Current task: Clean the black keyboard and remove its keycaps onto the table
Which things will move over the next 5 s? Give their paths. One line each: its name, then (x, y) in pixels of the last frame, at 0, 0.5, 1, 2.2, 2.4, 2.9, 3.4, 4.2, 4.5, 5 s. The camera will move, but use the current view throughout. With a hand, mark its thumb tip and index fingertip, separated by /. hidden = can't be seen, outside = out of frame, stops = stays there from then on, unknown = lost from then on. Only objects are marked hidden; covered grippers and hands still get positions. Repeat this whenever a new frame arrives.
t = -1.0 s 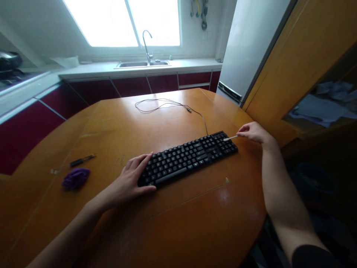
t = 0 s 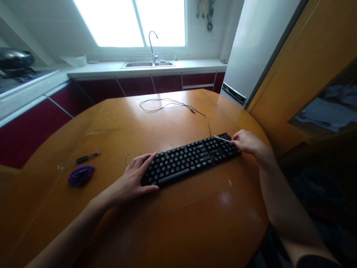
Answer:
white toothbrush: (226, 141) (229, 143) (234, 153) (242, 158) (240, 155) (234, 146) (234, 141) (235, 143) (240, 141) hidden
left hand: (156, 184)/(155, 153) (156, 184)/(155, 153) (157, 184)/(156, 153) (157, 184)/(156, 152) (157, 184)/(155, 153) (157, 184)/(156, 153) (157, 184)/(155, 153) (158, 185)/(156, 153) (158, 184)/(156, 153) (151, 169)/(149, 147)
right hand: (231, 142)/(233, 146) (230, 146)/(232, 150) (237, 158)/(238, 163) (245, 161)/(246, 169) (243, 158)/(244, 165) (238, 150)/(238, 156) (240, 144)/(240, 150) (238, 146)/(240, 152) (240, 142)/(242, 149) unknown

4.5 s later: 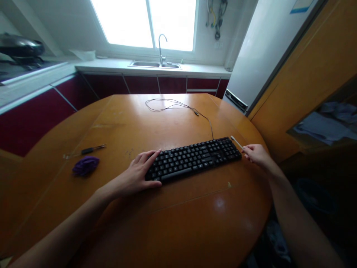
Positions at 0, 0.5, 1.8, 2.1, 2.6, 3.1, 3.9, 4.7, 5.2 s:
white toothbrush: (240, 146) hidden (163, 169) (161, 170) (181, 162) (160, 169) (210, 151) (184, 155) (170, 165)
left hand: (159, 181)/(160, 150) (154, 166)/(154, 145) (149, 156)/(153, 157) stops

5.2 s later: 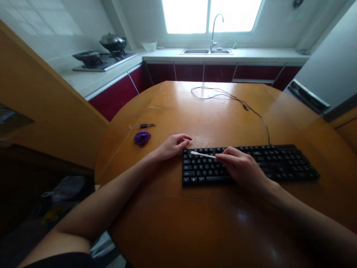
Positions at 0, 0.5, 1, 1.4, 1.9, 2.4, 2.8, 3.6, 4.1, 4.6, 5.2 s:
white toothbrush: (210, 156) (210, 158) (216, 155) (217, 156) (217, 158) (219, 156) (220, 156) (229, 151) (235, 150) (241, 150) (247, 150)
right hand: (222, 159)/(215, 160) (226, 163)/(216, 162) (230, 161)/(221, 161) (231, 161)/(222, 160) (229, 160)/(225, 160) (230, 159)/(226, 161) (231, 159)/(226, 160) (239, 155)/(235, 156) (243, 153)/(241, 156) (250, 153)/(248, 155) (256, 153)/(254, 155)

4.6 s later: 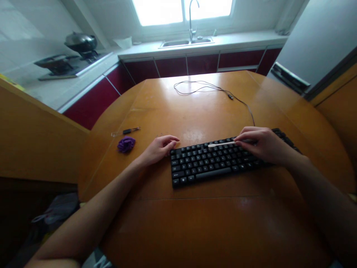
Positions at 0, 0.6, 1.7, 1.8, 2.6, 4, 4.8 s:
white toothbrush: (228, 143) (234, 142) (240, 141) (240, 141) (243, 140) (245, 141) (249, 142)
right hand: (237, 144)/(236, 147) (242, 143)/(241, 145) (249, 141)/(248, 143) (249, 141)/(249, 143) (251, 141)/(250, 143) (254, 142)/(253, 143) (258, 142)/(257, 144)

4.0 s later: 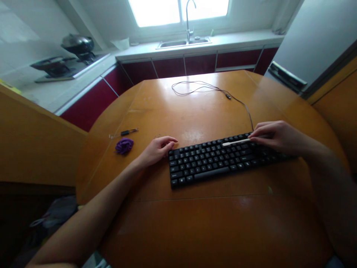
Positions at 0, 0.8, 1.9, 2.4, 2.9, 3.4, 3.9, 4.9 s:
white toothbrush: (243, 141) (247, 142) (250, 137) (201, 156) (186, 164) (183, 165) (192, 162) (200, 159)
right hand: (252, 141)/(251, 143) (256, 141)/(255, 143) (260, 137)/(258, 139) (219, 160)/(207, 159) (207, 165)/(192, 167) (204, 167)/(190, 166) (215, 160)/(199, 161) (218, 159)/(206, 159)

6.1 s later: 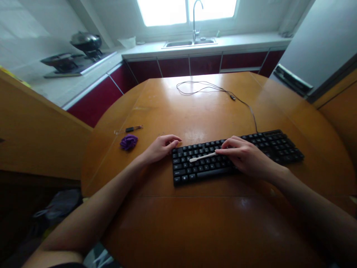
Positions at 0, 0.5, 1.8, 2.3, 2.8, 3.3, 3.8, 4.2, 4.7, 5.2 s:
white toothbrush: (209, 156) (206, 156) (208, 155) (218, 152) (217, 153) (213, 155) (231, 149) (231, 150) (216, 156) (224, 153)
right hand: (228, 153)/(216, 155) (225, 156)/(212, 157) (221, 154)/(218, 157) (228, 150)/(227, 153) (227, 151)/(227, 155) (223, 153)/(223, 157) (240, 148)/(240, 150) (241, 149)/(241, 151) (228, 156)/(228, 160) (234, 152)/(233, 155)

